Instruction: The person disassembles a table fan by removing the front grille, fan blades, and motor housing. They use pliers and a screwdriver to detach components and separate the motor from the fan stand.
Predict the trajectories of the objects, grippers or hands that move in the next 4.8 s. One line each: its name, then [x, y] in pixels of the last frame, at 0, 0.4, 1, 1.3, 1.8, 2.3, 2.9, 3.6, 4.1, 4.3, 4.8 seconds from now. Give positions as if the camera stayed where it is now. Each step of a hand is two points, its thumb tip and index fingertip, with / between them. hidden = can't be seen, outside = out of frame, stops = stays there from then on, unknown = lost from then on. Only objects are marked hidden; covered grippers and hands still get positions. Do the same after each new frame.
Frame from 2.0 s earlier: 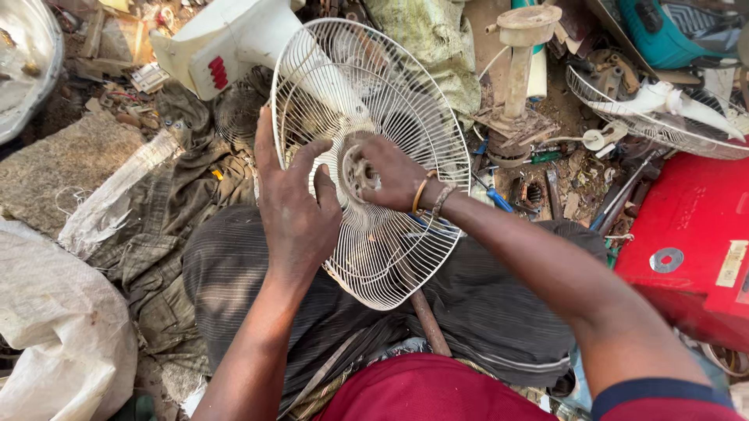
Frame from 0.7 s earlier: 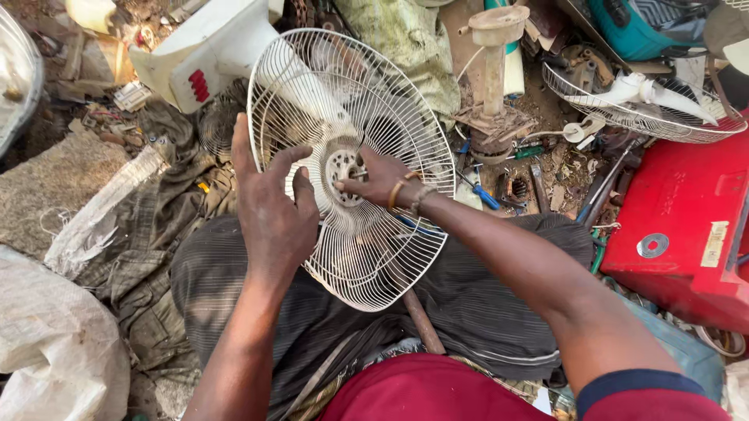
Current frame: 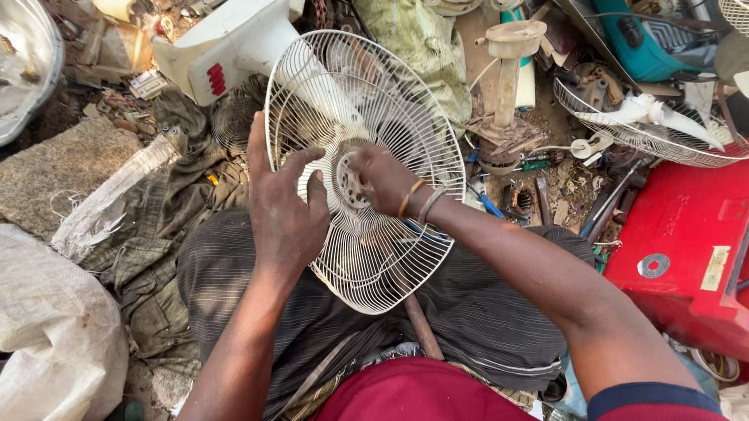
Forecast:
round white wire fan grille: [360, 173] [361, 172] [374, 168] [377, 171] [368, 184] [452, 190] [403, 231] hidden hidden hidden hidden
small white plastic grille nut: [359, 177] [362, 174] [378, 174] [425, 178] hidden hidden hidden hidden hidden hidden hidden
left hand: [316, 175]/[319, 154] [315, 174]/[316, 156] [294, 183]/[294, 150] [288, 179]/[228, 131] [301, 232]/[272, 185] [323, 292]/[320, 221] [221, 303]/[240, 239] [222, 240]/[218, 202] [286, 144]/[281, 129] [308, 146]/[295, 133] [328, 139]/[310, 133]
right hand: [362, 188]/[353, 174] [351, 180]/[372, 178] [373, 188]/[381, 158] [414, 192]/[426, 162] [666, 350]/[646, 325] [689, 314]/[693, 287] [507, 313]/[500, 262] [349, 193]/[334, 176] [441, 271]/[430, 260] [406, 276]/[399, 265] [360, 216]/[382, 184]

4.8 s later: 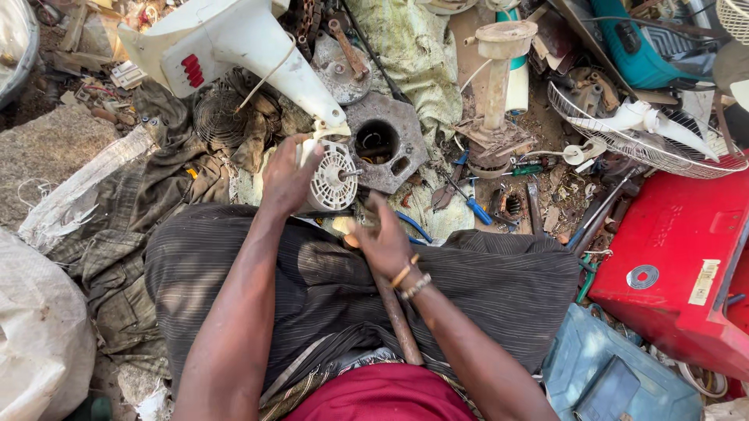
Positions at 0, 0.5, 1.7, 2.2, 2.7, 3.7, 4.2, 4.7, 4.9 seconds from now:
white table fan stand with motor: [281, 68] [288, 73] [392, 111] [383, 113] stops
green-handled screwdriver: [516, 172] [516, 172] hidden [544, 162] [413, 230] [420, 217] [428, 214] [429, 219] [425, 221]
left hand: [322, 147]/[306, 139] [316, 110]/[326, 118] [381, 191]/[363, 180] [378, 204]/[358, 162] [384, 192]/[361, 175] [384, 190]/[367, 180] [375, 187]/[366, 162] [373, 190]/[367, 169] [375, 189]/[368, 171]
right hand: [349, 223]/[374, 193] [349, 203]/[346, 198] [512, 189]/[510, 171] [548, 188]/[542, 179] [416, 240]/[421, 227] [430, 231]/[431, 209] [436, 220]/[433, 220] [436, 222]/[433, 215] [435, 218]/[427, 219]

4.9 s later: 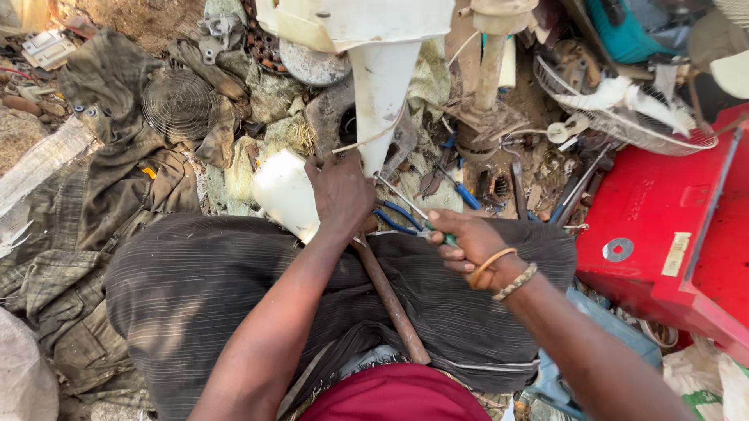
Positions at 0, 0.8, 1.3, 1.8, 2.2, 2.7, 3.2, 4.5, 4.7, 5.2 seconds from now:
green-handled screwdriver: [426, 218] [423, 207] [426, 210] [431, 206] [423, 206] [419, 201] [425, 194] [416, 210] [426, 201] [429, 203]
right hand: [435, 213]/[423, 211] [433, 236]/[433, 209] [444, 226]/[447, 219] [439, 223]/[454, 211] [433, 227]/[440, 214] [431, 219]/[443, 205] [433, 213]/[452, 200] [433, 227]/[427, 217] [436, 218]/[441, 207] [433, 213]/[436, 201]

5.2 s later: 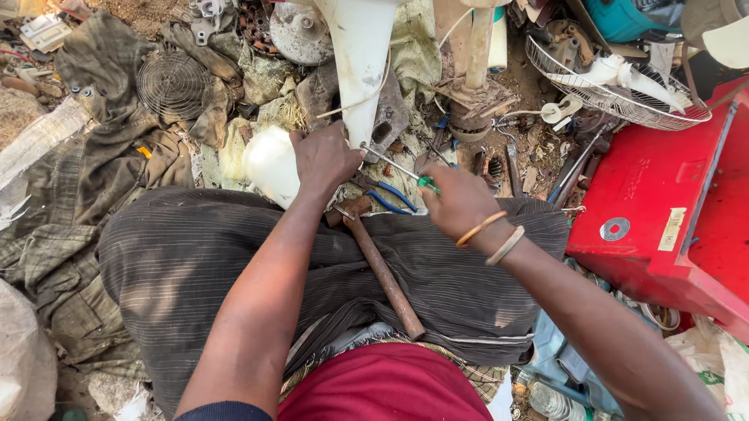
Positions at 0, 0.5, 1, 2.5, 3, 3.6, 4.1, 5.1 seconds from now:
green-handled screwdriver: [417, 178] [411, 170] [410, 161] [398, 160] [400, 161] [398, 164] [401, 162] [406, 165]
right hand: [421, 187]/[424, 176] [418, 190]/[416, 168] [414, 177]/[420, 155] [407, 175]/[416, 158] [414, 185]/[416, 173] [410, 189]/[410, 169] [421, 179]/[427, 169] [419, 185]/[413, 169]

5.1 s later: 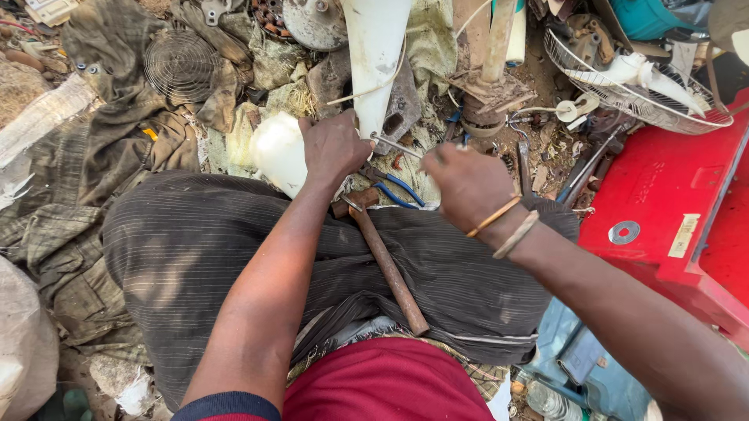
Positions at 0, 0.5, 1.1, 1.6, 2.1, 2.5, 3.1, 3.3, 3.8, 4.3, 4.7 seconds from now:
green-handled screwdriver: [421, 157] [427, 154] [429, 141] [425, 149] [411, 158] [421, 148] [417, 146] [413, 152] [421, 151] stops
left hand: [369, 141]/[354, 131] [372, 142]/[358, 133] [371, 141]/[359, 129] [368, 138]/[356, 126] [370, 141]/[357, 133] [371, 140]/[357, 128] [371, 141]/[358, 130] [368, 143]/[354, 133] [370, 140]/[352, 118] [378, 146]/[394, 134] [387, 148]/[392, 138]
right hand: [434, 178]/[428, 162] [435, 167]/[440, 151] [440, 144]/[461, 134] [432, 165]/[450, 158] [426, 179]/[425, 164] [432, 173]/[442, 157] [429, 160]/[444, 150] [422, 163]/[433, 157] [426, 166]/[443, 151] [431, 167]/[432, 154] [431, 170]/[426, 151]

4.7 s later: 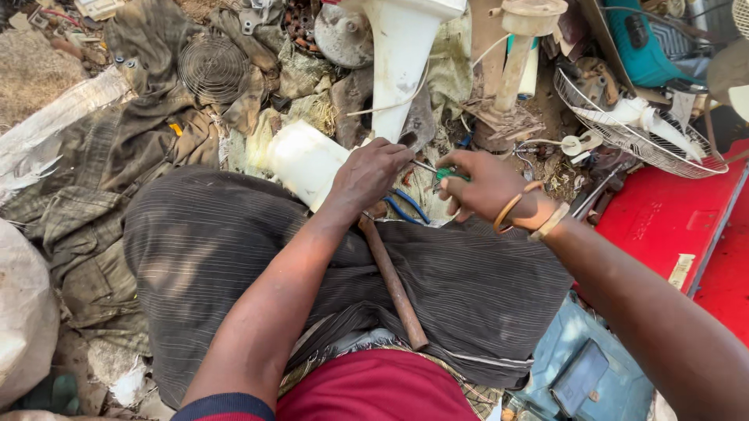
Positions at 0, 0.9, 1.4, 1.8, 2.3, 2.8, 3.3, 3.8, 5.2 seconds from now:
white table fan stand with motor: [396, 72] [393, 69] [394, 85] [391, 83] [382, 78] [378, 61] [268, 23] [250, 45] [228, 27]
green-handled screwdriver: [437, 172] [431, 170] [428, 173] [440, 178] [468, 207] [442, 227] [415, 179] stops
left hand: [402, 167]/[408, 159] [404, 163]/[401, 159] [380, 165]/[392, 127] [365, 158]/[381, 127] [392, 161]/[354, 109] [383, 175]/[351, 103] [274, 90]/[295, 80] [274, 97]/[275, 88] [285, 95]/[227, 40]
right hand: [445, 192]/[440, 174] [444, 188]/[434, 169] [445, 198]/[446, 173] [460, 194]/[459, 180] [482, 233]/[469, 218] [432, 235]/[431, 226] [346, 139]/[335, 141] [311, 121]/[305, 122] [292, 113]/[290, 127]

